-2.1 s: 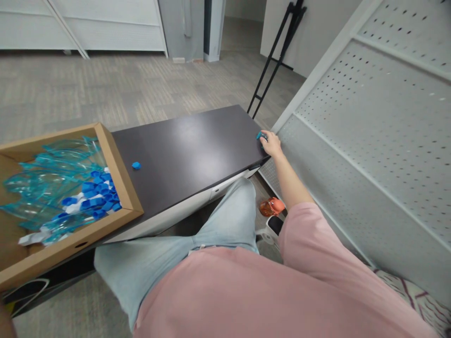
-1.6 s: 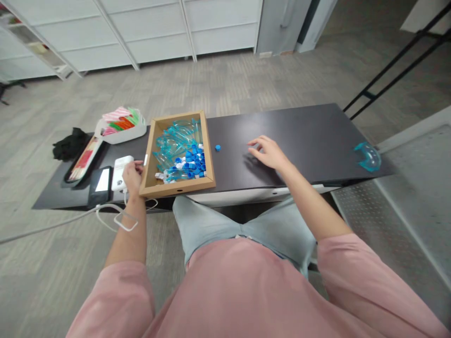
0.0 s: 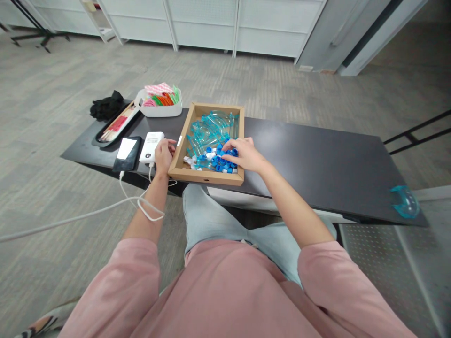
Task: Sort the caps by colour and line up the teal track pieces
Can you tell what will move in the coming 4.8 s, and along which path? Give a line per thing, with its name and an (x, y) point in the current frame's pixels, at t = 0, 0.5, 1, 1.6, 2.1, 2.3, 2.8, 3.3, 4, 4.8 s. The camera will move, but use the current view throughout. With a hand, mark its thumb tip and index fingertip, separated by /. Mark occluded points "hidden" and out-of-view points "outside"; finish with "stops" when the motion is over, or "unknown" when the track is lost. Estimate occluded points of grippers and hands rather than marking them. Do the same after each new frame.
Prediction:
blue cap: (250, 146) (250, 146) (260, 141) stops
blue cap: (223, 153) (259, 142) (266, 144) stops
white cap: hidden hidden hidden (210, 154) (240, 143) (262, 152) hidden hidden (261, 167) (261, 167)
blue cap: hidden hidden hidden hidden hidden hidden hidden (225, 164) (274, 145) hidden
right hand: (221, 156)/(222, 152) (252, 145)/(254, 138) (257, 143)/(259, 136) (211, 155)/(208, 155) (236, 145)/(235, 139) (257, 152)/(257, 151) (256, 162)/(259, 164) (224, 170)/(225, 169) (269, 144)/(279, 145) (249, 128)/(250, 119)

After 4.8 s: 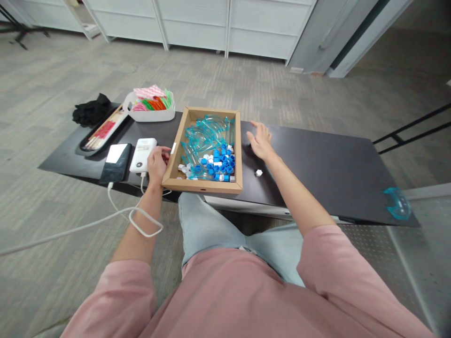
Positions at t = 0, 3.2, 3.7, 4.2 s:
long teal track piece: hidden (343, 161) (373, 150) (372, 152)
right hand: (246, 133)/(246, 123) (336, 165)/(329, 161) (360, 151)/(360, 150) (279, 139)/(276, 138)

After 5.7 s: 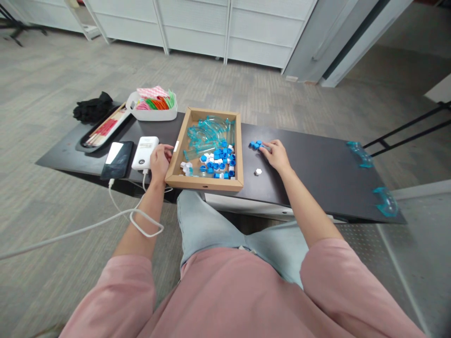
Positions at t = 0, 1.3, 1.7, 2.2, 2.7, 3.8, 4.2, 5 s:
blue cap: hidden hidden hidden hidden hidden (224, 144) (229, 138) (266, 147)
right hand: (260, 146)/(260, 144) (262, 143)/(271, 139) (263, 151)/(263, 145) (245, 144)/(241, 139) (225, 151)/(222, 146) (229, 143)/(225, 139) (230, 139)/(226, 137) (266, 148)/(266, 149)

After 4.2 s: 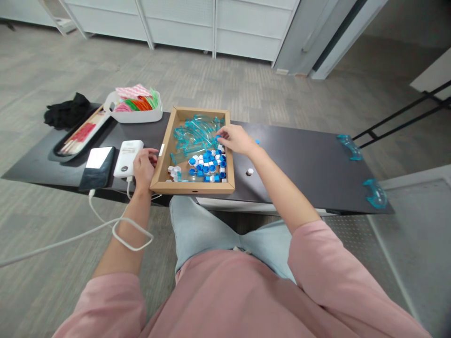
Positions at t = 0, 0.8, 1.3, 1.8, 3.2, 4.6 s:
blue cap: (218, 138) (257, 145) hidden hidden hidden hidden
blue cap: hidden hidden hidden (216, 169) (256, 151) (256, 151)
white cap: hidden hidden hidden hidden (208, 173) (254, 171)
right hand: (219, 139)/(215, 137) (257, 146)/(257, 147) (216, 176)/(213, 177) (218, 172)/(216, 170) (213, 177)/(210, 179) (249, 167)/(246, 162)

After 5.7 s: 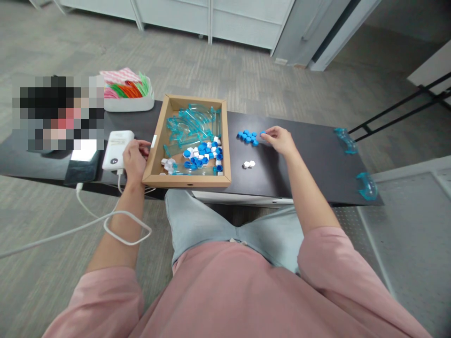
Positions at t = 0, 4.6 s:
right hand: (257, 135)/(263, 136) (287, 121)/(286, 119)

